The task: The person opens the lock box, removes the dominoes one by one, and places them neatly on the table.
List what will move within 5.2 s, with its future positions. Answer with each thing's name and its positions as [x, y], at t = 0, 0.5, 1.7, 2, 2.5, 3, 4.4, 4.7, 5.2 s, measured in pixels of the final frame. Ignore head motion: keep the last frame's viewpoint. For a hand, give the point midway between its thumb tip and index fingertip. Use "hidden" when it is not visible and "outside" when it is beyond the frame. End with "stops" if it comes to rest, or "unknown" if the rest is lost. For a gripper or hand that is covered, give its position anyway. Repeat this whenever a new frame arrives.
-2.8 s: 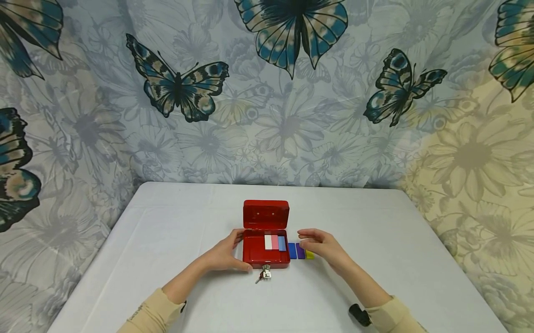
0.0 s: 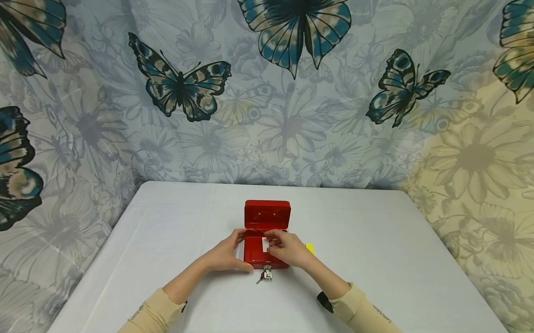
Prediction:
white domino: [266, 244] [265, 245] [254, 248] [251, 249] [251, 249] [251, 249] [254, 248] [257, 248] [260, 246]
right hand: [273, 244] [274, 244] [260, 250] [258, 251] [257, 252] [256, 254] [260, 251] [262, 250] [265, 249]

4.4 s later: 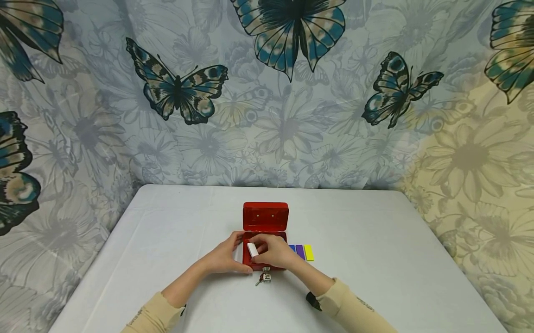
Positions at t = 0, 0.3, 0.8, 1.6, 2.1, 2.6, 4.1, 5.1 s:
white domino: [253, 250] [255, 249] [259, 248] [268, 247] [279, 245] [291, 245] [318, 250] [317, 250]
right hand: [258, 253] [260, 252] [264, 250] [274, 249] [285, 246] [298, 246] [324, 252] [323, 253]

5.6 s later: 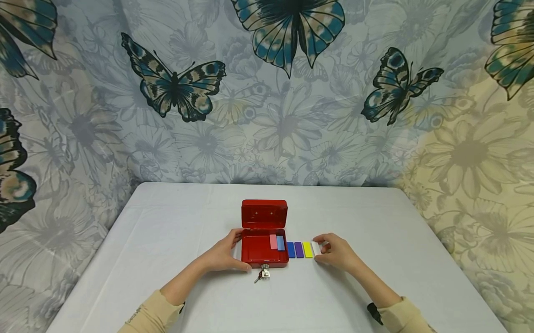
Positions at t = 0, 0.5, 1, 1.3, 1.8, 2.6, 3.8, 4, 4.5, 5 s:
right hand: [322, 251] [322, 251] [323, 251] [323, 249] [322, 244] [311, 235] [285, 238] [282, 240] [277, 243] [275, 245]

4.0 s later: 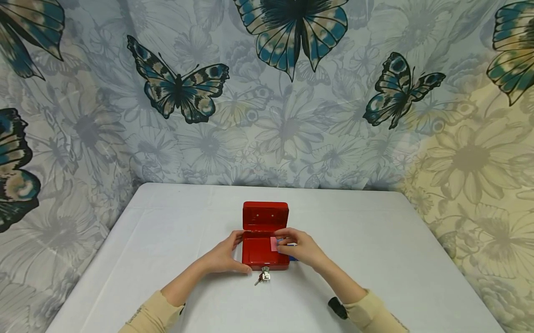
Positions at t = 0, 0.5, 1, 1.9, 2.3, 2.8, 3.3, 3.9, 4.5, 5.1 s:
pink domino: [274, 244] [274, 244] [274, 245] [270, 245] [269, 245] [265, 246] [263, 247] [257, 249] [252, 250] [251, 251]
right hand: [283, 242] [278, 245] [276, 248] [272, 249] [275, 247] [272, 248] [272, 247] [267, 248] [261, 251] [257, 252]

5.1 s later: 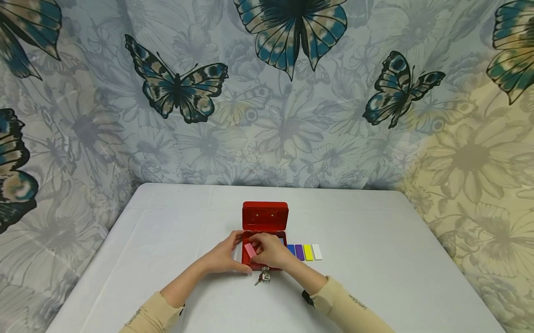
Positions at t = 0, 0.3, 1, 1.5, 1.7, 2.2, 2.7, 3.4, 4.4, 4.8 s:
pink domino: [250, 251] [251, 250] [251, 251] [251, 250] [252, 249] [256, 248] [261, 246] [278, 242] [308, 245] [316, 246]
right hand: [256, 252] [256, 252] [256, 253] [257, 253] [258, 252] [262, 250] [267, 247] [284, 242] [314, 245] [323, 246]

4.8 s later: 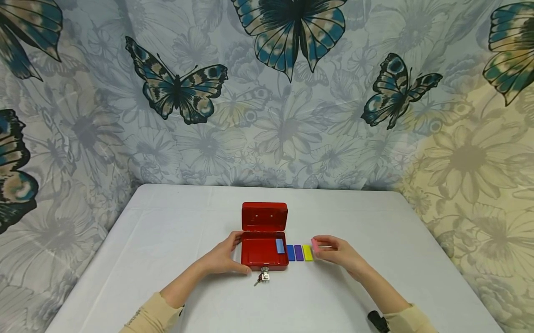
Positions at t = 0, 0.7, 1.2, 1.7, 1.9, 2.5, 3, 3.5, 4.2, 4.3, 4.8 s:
right hand: [322, 246] [330, 250] [331, 253] [331, 253] [331, 254] [331, 254] [333, 253] [331, 248] [319, 243] [316, 243] [306, 240]

